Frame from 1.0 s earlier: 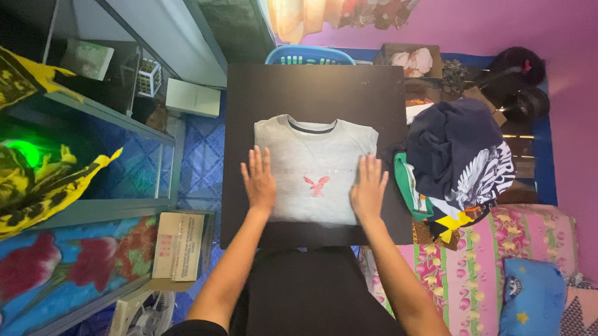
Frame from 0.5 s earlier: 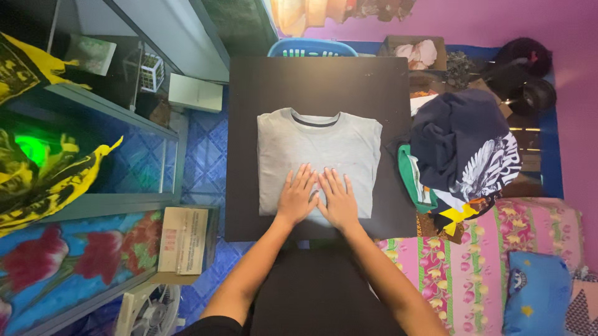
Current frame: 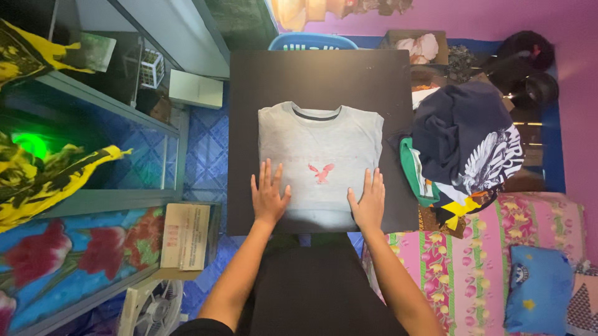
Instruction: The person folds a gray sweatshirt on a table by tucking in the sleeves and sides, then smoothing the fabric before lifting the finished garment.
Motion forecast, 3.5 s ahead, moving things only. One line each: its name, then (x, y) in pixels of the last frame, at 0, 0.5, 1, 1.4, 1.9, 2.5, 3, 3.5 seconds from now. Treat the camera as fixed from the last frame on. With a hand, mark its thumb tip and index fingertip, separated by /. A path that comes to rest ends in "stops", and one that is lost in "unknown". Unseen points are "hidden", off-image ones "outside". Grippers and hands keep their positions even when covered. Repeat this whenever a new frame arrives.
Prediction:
folded gray sweatshirt: (320, 160) (320, 160) (320, 160) (320, 160) (326, 169) (322, 182) (315, 185) (289, 192)
left hand: (289, 188)/(281, 165) (287, 190)/(276, 167) (288, 188)/(278, 167) (289, 176)/(278, 170) (293, 193)/(263, 183) (288, 212)/(261, 203) (273, 207)/(254, 201) (230, 205)/(237, 202)
right hand: (349, 191)/(366, 170) (351, 192)/(376, 172) (351, 193)/(376, 173) (360, 191)/(382, 171) (368, 182)/(384, 168) (358, 174)/(370, 165) (340, 175)/(347, 170) (302, 171)/(305, 169)

